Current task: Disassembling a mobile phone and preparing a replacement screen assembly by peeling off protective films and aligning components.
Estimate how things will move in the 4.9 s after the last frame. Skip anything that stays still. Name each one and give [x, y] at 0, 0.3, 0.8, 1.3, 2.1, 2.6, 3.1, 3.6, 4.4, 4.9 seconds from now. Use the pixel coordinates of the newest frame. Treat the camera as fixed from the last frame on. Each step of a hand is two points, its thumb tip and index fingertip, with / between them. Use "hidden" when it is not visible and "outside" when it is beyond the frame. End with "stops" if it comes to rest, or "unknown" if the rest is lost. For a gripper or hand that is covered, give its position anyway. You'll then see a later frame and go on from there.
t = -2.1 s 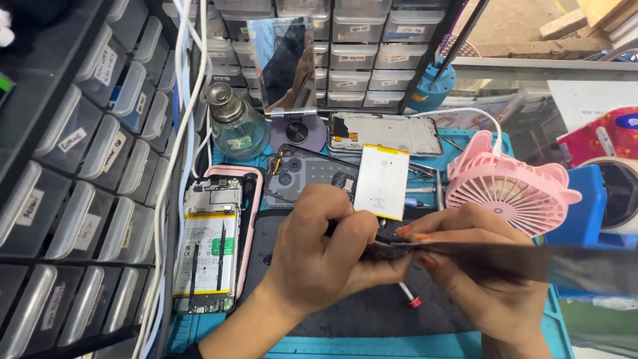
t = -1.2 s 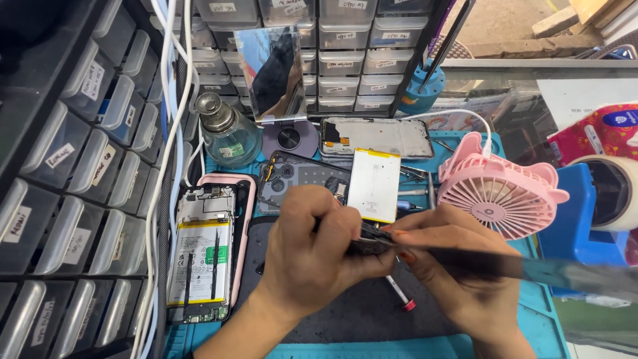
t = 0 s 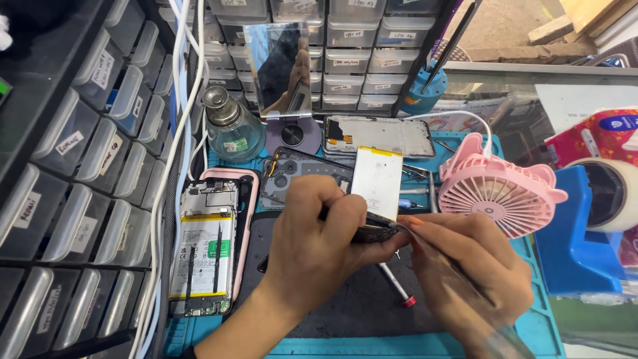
thin black plastic sheet: [464, 291] [456, 303] [489, 280] [519, 255] [475, 271] [506, 216] [498, 194] [502, 201] [504, 188] [496, 193]
phone mid-frame: [367, 223] [368, 222] [368, 221] [368, 221] [363, 228] [347, 202] [344, 209] [342, 200] [341, 202] [334, 207]
phone screen panel with orange flex cable: [363, 234] [366, 232] [366, 231] [366, 231] [360, 239] [346, 215] [342, 218] [339, 211] [338, 214] [333, 221]
left hand: [405, 231]/[348, 219] [402, 228]/[360, 212] [406, 229]/[364, 207] [402, 229]/[362, 207] [403, 242]/[347, 223] [393, 226]/[331, 195] [391, 212]/[328, 199] [381, 226]/[324, 180] [379, 224]/[323, 191] [376, 250]/[323, 188]
right hand: [413, 240]/[415, 226] [428, 262]/[414, 228] [420, 230]/[410, 219] [418, 229]/[413, 222] [417, 242]/[407, 232] [399, 207]/[390, 197] [401, 206]/[401, 200] [402, 208]/[434, 182] [396, 218]/[462, 135] [389, 225]/[396, 211]

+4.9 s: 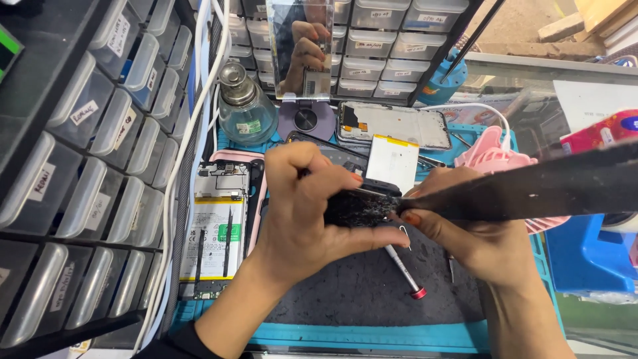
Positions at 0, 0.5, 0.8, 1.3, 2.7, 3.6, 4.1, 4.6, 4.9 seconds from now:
thin black plastic sheet: [528, 189] [526, 211] [533, 203] [532, 145] [569, 166] [428, 259] [441, 287] [436, 287] [423, 281]
phone mid-frame: [359, 195] [360, 196] [359, 199] [350, 195] [344, 188] [355, 202] [369, 209] [366, 208] [362, 205]
phone screen panel with orange flex cable: [357, 210] [355, 216] [354, 220] [348, 208] [338, 201] [346, 213] [360, 222] [356, 222] [351, 219]
left hand: [399, 242]/[351, 176] [401, 254]/[380, 185] [390, 255]/[372, 190] [340, 215]/[364, 181] [371, 203]/[345, 167] [369, 211]/[363, 191] [386, 220]/[382, 203] [382, 221]/[375, 199] [378, 220]/[370, 198]
right hand: [410, 217]/[420, 203] [406, 221]/[419, 213] [402, 220]/[413, 212] [391, 216]/[394, 210] [521, 177]/[557, 142] [392, 233]/[396, 231] [395, 244]/[406, 249] [382, 251]/[391, 248] [391, 257]/[397, 256]

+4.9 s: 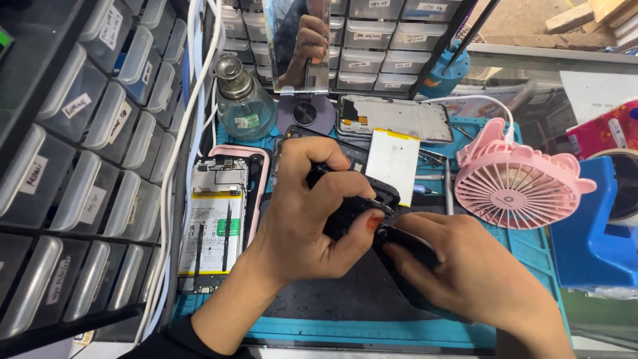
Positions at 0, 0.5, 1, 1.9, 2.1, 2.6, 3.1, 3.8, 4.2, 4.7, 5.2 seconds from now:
thin black plastic sheet: [419, 274] [411, 301] [398, 312] [434, 286] [446, 275] [400, 286] stops
phone mid-frame: [357, 197] [357, 206] [362, 205] [325, 192] [319, 188] [324, 200] [345, 193] [357, 203] [357, 203] [358, 206] [349, 203]
phone screen panel with orange flex cable: [346, 212] [350, 222] [353, 220] [311, 196] [303, 191] [311, 202] [324, 209] [322, 221] [322, 222] [315, 226] [304, 219]
left hand: [373, 213]/[365, 190] [378, 226]/[370, 194] [396, 221]/[364, 198] [355, 181]/[305, 155] [343, 172]/[291, 150] [348, 193]/[314, 156] [367, 216]/[343, 177] [363, 238]/[329, 177] [356, 241]/[326, 177] [346, 244]/[321, 182] [325, 236]/[307, 162]
right hand: [389, 251]/[395, 250] [377, 254]/[396, 262] [372, 255]/[373, 260] [387, 254]/[389, 243] [412, 242]/[406, 231] [407, 197]/[420, 152] [362, 224]/[363, 206] [372, 232]/[370, 231] stops

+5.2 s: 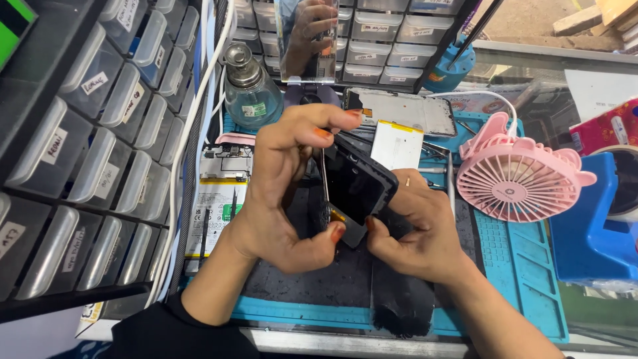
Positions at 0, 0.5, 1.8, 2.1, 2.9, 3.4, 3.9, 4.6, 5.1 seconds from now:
phone mid-frame: [357, 189] [372, 178] [364, 159] [343, 154] [328, 147] [321, 146] [323, 148] [331, 144] [361, 130]
phone screen panel with orange flex cable: [315, 199] [296, 200] [312, 164] [300, 165] [299, 169] [301, 174] [304, 174] [297, 169] [314, 140]
left hand: [334, 218]/[320, 143] [284, 201]/[268, 108] [308, 163]/[315, 106] [306, 141]/[300, 96] [308, 149]/[283, 97] [298, 137]/[264, 109] [302, 138]/[268, 107] [292, 135]/[294, 112] [378, 181]/[371, 167]
right hand: [377, 219]/[377, 223] [406, 193]/[404, 203] [378, 179]/[382, 143] [371, 190]/[385, 171] [343, 208]/[351, 205] [350, 206]/[355, 204] [363, 219]/[352, 213] [355, 214]/[351, 211] [384, 188]/[378, 191]

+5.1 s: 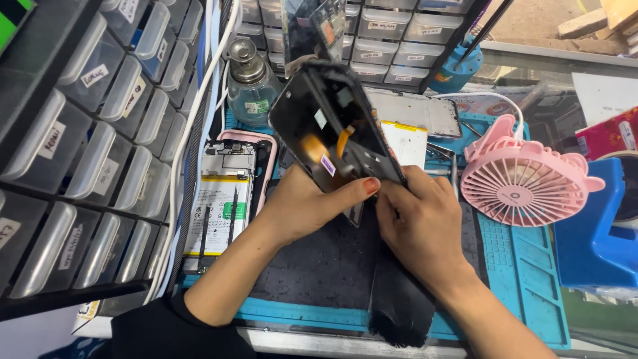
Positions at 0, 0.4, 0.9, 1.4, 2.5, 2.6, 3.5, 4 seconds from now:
phone mid-frame: [364, 130] [355, 130] [349, 110] [402, 117] [416, 108] [397, 118] [422, 101] [425, 109]
phone screen panel with orange flex cable: [317, 140] [318, 135] [303, 114] [350, 127] [352, 118] [345, 123] [330, 108] [345, 116]
left hand: [382, 183]/[375, 167] [356, 179]/[357, 176] [340, 171]/[342, 180] [341, 179]/[352, 171] [352, 176]/[353, 162] [369, 178]/[356, 161] [350, 193]/[348, 182] [352, 188]/[353, 158]
right hand: [387, 189]/[381, 191] [376, 192]/[367, 190] [390, 177]/[361, 159] [393, 182]/[397, 160] [399, 174]/[406, 173] [396, 185]/[397, 181] [439, 163]/[450, 133] [453, 153]/[454, 123]

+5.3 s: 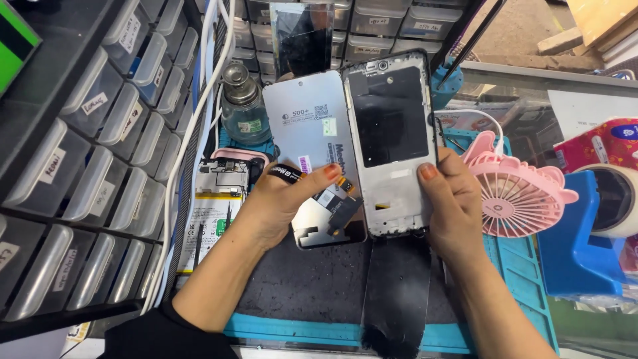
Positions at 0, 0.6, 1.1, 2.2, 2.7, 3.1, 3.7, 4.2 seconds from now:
phone mid-frame: [393, 145] [409, 218] [405, 215] [412, 214] [411, 215] [409, 215] [394, 230] [388, 247]
phone screen panel with orange flex cable: [316, 160] [349, 201] [348, 199] [356, 200] [354, 199] [349, 198] [339, 206] [340, 209]
left hand: [348, 175]/[341, 175] [361, 192]/[340, 226] [356, 190]/[321, 226] [368, 231]/[363, 226] [367, 235]/[359, 220] [362, 230]/[356, 213] [359, 234]/[348, 218] [358, 237]/[354, 220]
right hand: [431, 166]/[422, 159] [442, 151]/[437, 150] [444, 151]/[442, 154] [451, 147]/[447, 149] [450, 148]/[445, 149] [443, 152]/[438, 143] [399, 166]/[409, 139] [378, 205]/[366, 178]

